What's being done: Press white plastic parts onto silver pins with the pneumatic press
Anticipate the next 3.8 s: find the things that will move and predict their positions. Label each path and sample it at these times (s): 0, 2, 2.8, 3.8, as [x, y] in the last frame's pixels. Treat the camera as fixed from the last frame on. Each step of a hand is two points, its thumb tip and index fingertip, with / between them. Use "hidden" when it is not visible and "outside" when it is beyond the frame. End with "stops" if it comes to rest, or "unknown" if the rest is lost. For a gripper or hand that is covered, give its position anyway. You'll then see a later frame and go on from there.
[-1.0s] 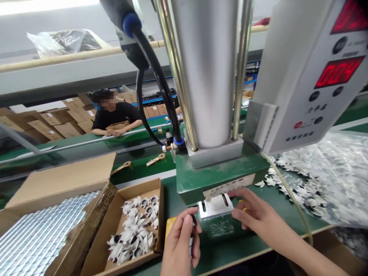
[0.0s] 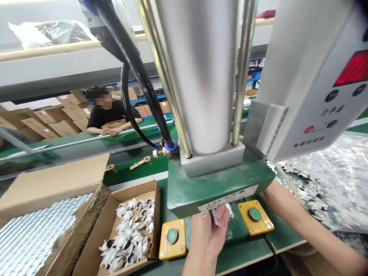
stack of silver cylindrical pins: [214, 217] [154, 265] [180, 266] hidden
left hand: [217, 194]/[213, 201] [154, 230]/[160, 224] [178, 239]/[183, 238] unknown
right hand: [258, 187]/[254, 183] [260, 216]/[253, 204] [201, 221]/[205, 238] [271, 189]/[266, 185]

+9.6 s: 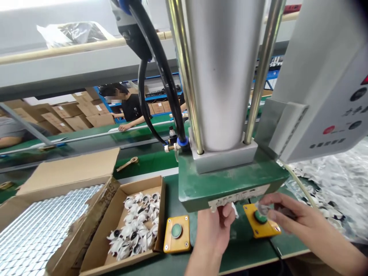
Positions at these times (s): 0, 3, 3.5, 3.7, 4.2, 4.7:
right hand: [268, 210]/[262, 203] [260, 184]/[258, 193] [253, 192]/[256, 196] unknown

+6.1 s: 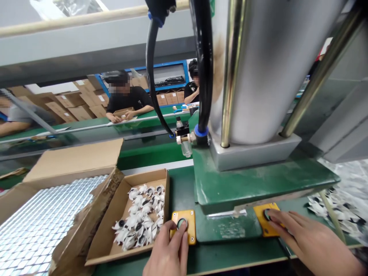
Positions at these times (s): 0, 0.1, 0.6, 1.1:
left hand: [182, 235]/[185, 223] [183, 237]/[185, 223] [191, 228]/[195, 222] [175, 245]/[184, 240]
right hand: [283, 231]/[269, 222] [280, 229]/[271, 220] [240, 203]/[247, 216] [206, 236]/[203, 232]

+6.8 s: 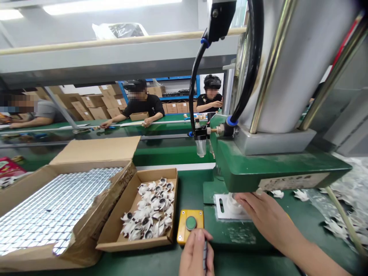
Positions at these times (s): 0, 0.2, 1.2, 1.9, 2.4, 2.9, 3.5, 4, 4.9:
stack of silver cylindrical pins: hidden hidden hidden [221, 257] [221, 257] [221, 257] [221, 257] [237, 257] [264, 258]
white plastic finned part: [233, 200] [232, 199] [234, 199] [242, 193] [254, 193] [254, 193] [254, 193] hidden hidden
right hand: [247, 203]/[236, 202] [245, 207]/[234, 201] [283, 234]/[278, 224] [236, 203]/[240, 189] [289, 238]/[282, 220] [282, 233]/[279, 226] [278, 191]/[263, 187] [262, 192]/[258, 195] [293, 238]/[281, 227]

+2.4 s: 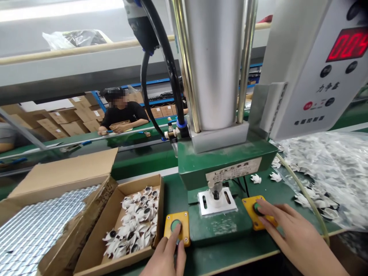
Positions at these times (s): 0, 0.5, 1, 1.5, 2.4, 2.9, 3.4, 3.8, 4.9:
stack of silver cylindrical pins: [200, 255] [199, 255] [198, 255] [213, 252] [238, 246] [216, 253] hidden hidden [198, 246]
white plastic finned part: hidden hidden hidden hidden [244, 209] [229, 201] [217, 195] [218, 197] [214, 182]
right hand: [264, 221]/[259, 205] [259, 217]/[257, 211] [245, 181]/[235, 179] [233, 185]/[230, 188] [260, 221]/[251, 213] [234, 209]/[230, 216] [233, 199]/[220, 201] [264, 215]/[260, 206] [216, 168]/[215, 172]

